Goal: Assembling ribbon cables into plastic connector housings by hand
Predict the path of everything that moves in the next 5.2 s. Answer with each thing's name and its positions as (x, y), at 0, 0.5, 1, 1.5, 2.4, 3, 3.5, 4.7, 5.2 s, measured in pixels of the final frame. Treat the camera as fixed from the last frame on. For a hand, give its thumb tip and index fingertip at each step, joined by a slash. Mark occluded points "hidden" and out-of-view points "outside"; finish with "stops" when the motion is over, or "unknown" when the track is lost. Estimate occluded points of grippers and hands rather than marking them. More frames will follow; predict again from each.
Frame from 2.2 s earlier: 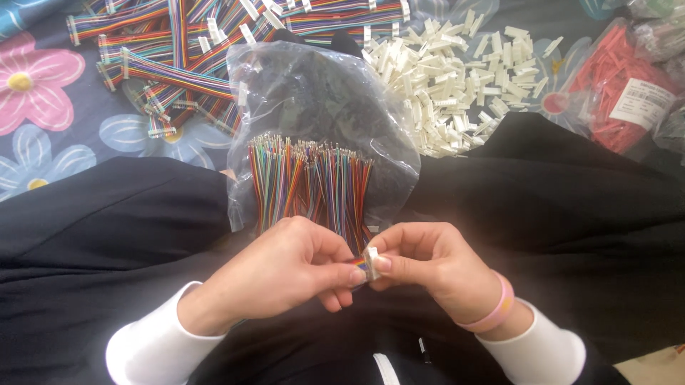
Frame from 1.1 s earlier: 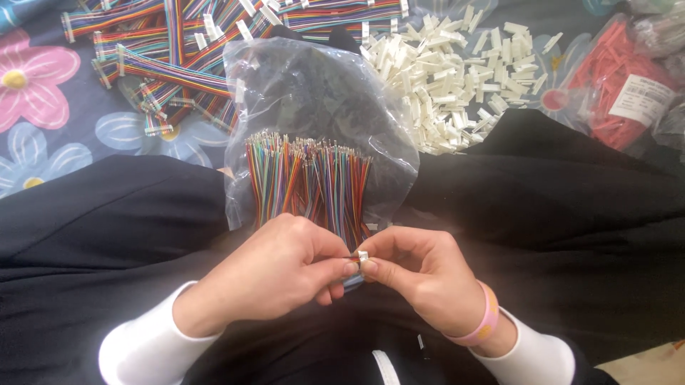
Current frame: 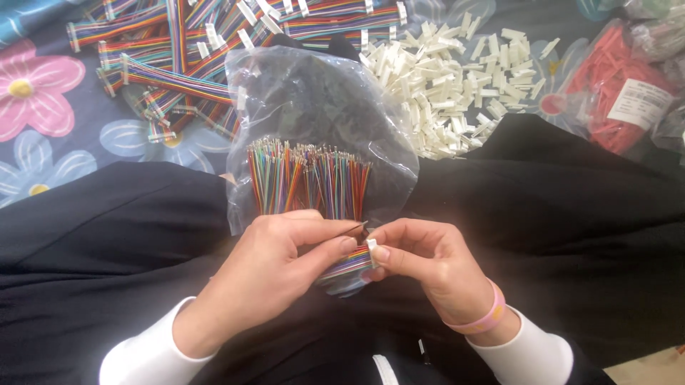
rainbow ribbon cable: (305, 274) (312, 274) (314, 273) (314, 273) (316, 265) hidden hidden hidden hidden
heap of ribbon cables with white connectors: (209, 59) (209, 59) (209, 59) (209, 59) (209, 59) (209, 59) outside (233, 12) (247, 3)
left hand: (347, 248)/(359, 234) (338, 261)/(337, 267) (333, 261)/(329, 267) (337, 266)/(332, 268) (340, 261)/(340, 263) (300, 160)/(308, 152) (314, 27)/outside (215, 105)/outside (233, 76)/outside
right hand: (379, 256)/(367, 250) (391, 255)/(380, 248) (391, 259)/(379, 252) (390, 255)/(378, 248) (389, 251)/(377, 244) (395, 171)/(387, 158) (373, 71)/(369, 46) (390, 17)/(386, 10) outside

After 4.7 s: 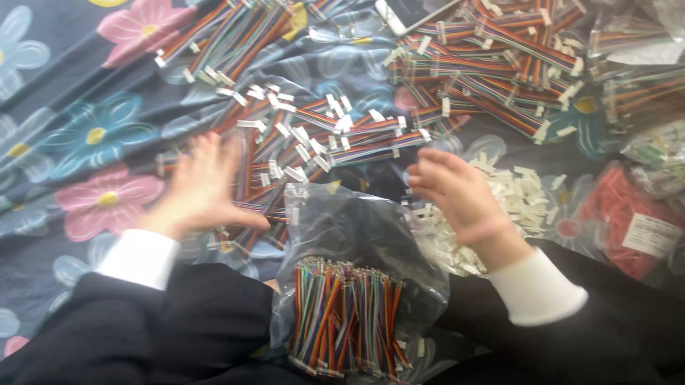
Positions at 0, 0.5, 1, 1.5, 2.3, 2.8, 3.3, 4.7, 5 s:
heap of ribbon cables with white connectors: (289, 150) (299, 138) (311, 136) (323, 139) (336, 137) (359, 84) outside outside outside
white smartphone: (415, 9) (415, 9) (415, 9) (415, 9) (415, 9) (415, 9) (415, 9) (415, 9) outside
left hand: (265, 225)/(233, 133) (283, 198)/(262, 95) (277, 197)/(260, 101) (304, 182)/(290, 100) (320, 177)/(291, 135) (321, 159)/(300, 82) (506, 46)/outside outside outside
right hand: (426, 167)/(420, 153) (398, 121)/(426, 110) (401, 111)/(412, 99) (369, 109)/(373, 102) (341, 157)/(337, 148) (344, 154)/(339, 121) (573, 21)/(568, 13) (584, 169)/(567, 141) (568, 166)/(549, 135)

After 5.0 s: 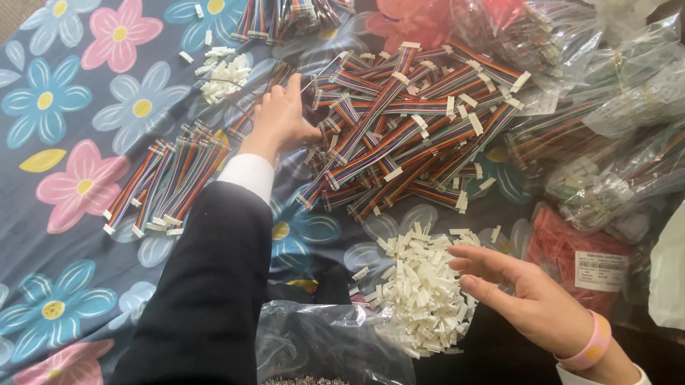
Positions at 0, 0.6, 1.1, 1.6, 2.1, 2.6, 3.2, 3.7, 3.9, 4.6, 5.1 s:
bundle of ribbon cables with bare terminals: (305, 382) (305, 382) (305, 382) (305, 382) outside outside outside outside outside outside outside
clear plastic bag: (330, 348) (330, 348) (330, 348) (330, 348) (345, 372) (344, 374) outside (333, 384) (335, 374) outside outside
white smartphone: (319, 77) (312, 89) (311, 144) stops
handful of white connector housings: hidden hidden hidden hidden hidden hidden hidden hidden hidden (463, 313) (517, 327)
left hand: (314, 137)/(294, 75) (308, 128)/(270, 70) (308, 221)/(297, 179) outside outside outside outside outside outside outside outside
right hand: (467, 287)/(449, 253) (458, 295)/(444, 263) (399, 328)/(406, 292) (421, 364)/(443, 364) outside outside outside outside outside/(351, 359) (434, 294)/(439, 291) (515, 280)/(518, 302)

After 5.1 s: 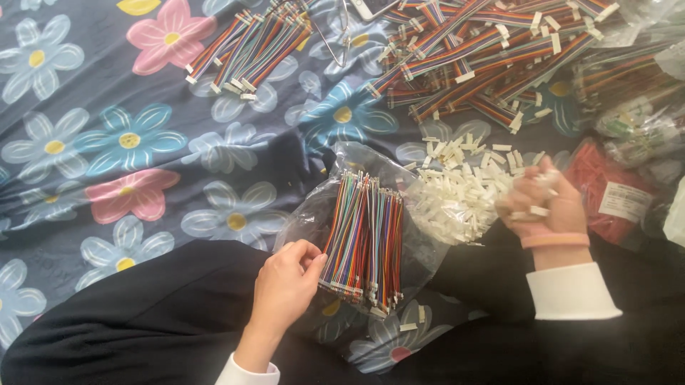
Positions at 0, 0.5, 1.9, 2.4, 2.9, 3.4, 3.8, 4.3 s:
handful of white connector housings: (535, 195) (415, 316) hidden hidden (429, 317) (425, 301) (422, 291) (420, 280)
rainbow ribbon cable: hidden (347, 247) (363, 330) (355, 338) (359, 332) (359, 327) (363, 312) (344, 288)
left hand: (320, 261)/(317, 263) (350, 294)/(338, 233) (385, 293)/(395, 302) (385, 305)/(397, 312) (384, 306)/(393, 308) (385, 303)/(389, 316) (390, 306)/(396, 310) (358, 269)/(372, 267)
right hand: (545, 157)/(543, 170) (394, 289)/(369, 296) (414, 271)/(389, 278) (384, 283)/(374, 288) (405, 281)/(386, 289) (392, 291)/(382, 292) (391, 284)/(384, 291) (430, 256)/(393, 234)

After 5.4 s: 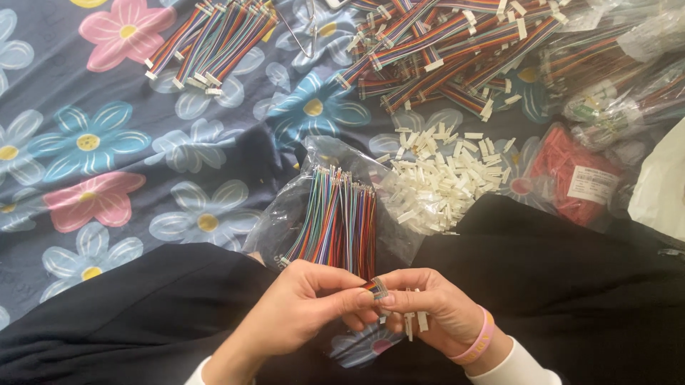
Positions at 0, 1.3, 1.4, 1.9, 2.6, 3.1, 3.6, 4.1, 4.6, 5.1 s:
handful of white connector housings: (414, 318) (420, 303) (420, 301) (412, 293) (403, 300) (408, 291) (409, 277) hidden hidden hidden
rainbow ribbon cable: (332, 305) (310, 317) (310, 317) (305, 316) (297, 315) (297, 302) (299, 274) (326, 117) stops
white connector housing: hidden (374, 299) (373, 299) (371, 297) (364, 297) (368, 287) (368, 271) (365, 136) stops
left hand: (364, 300)/(375, 307) (357, 310)/(355, 322) (356, 315)/(355, 324) (356, 312)/(355, 323) (349, 308)/(346, 328) (349, 305)/(340, 305) (347, 279)/(346, 281) (329, 170)/(317, 169) (331, 276)/(320, 312) (354, 309)/(374, 292)
right hand: (386, 300)/(371, 297) (385, 300)/(371, 294) (386, 304)/(372, 295) (379, 299)/(371, 295) (370, 306)/(362, 299) (374, 296)/(367, 283) (377, 276)/(370, 264) (389, 271)/(386, 284) (328, 307)/(324, 331) (359, 318)/(362, 341)

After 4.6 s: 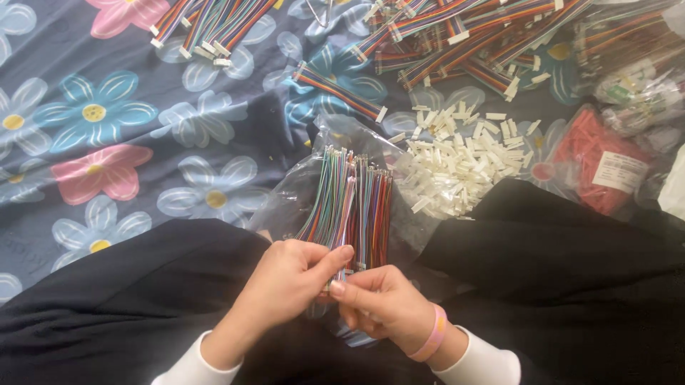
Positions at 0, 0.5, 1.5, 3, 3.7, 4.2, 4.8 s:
handful of white connector housings: hidden hidden hidden (435, 289) (436, 278) (435, 275) (428, 269)
rainbow ribbon cable: (345, 230) (346, 220) (345, 318) (330, 309) (322, 307) (320, 303) (324, 293)
left hand: (344, 256)/(332, 291) (368, 291)/(389, 274) (385, 278)/(395, 284) (381, 292)/(392, 302) (379, 293)/(377, 305) (377, 293)/(375, 305) (373, 287)/(370, 297)
right hand: (340, 288)/(335, 311) (371, 300)/(374, 322) (386, 256)/(371, 254) (399, 276)/(379, 273) (406, 284)/(385, 271) (407, 282)/(387, 271) (400, 278)/(382, 267)

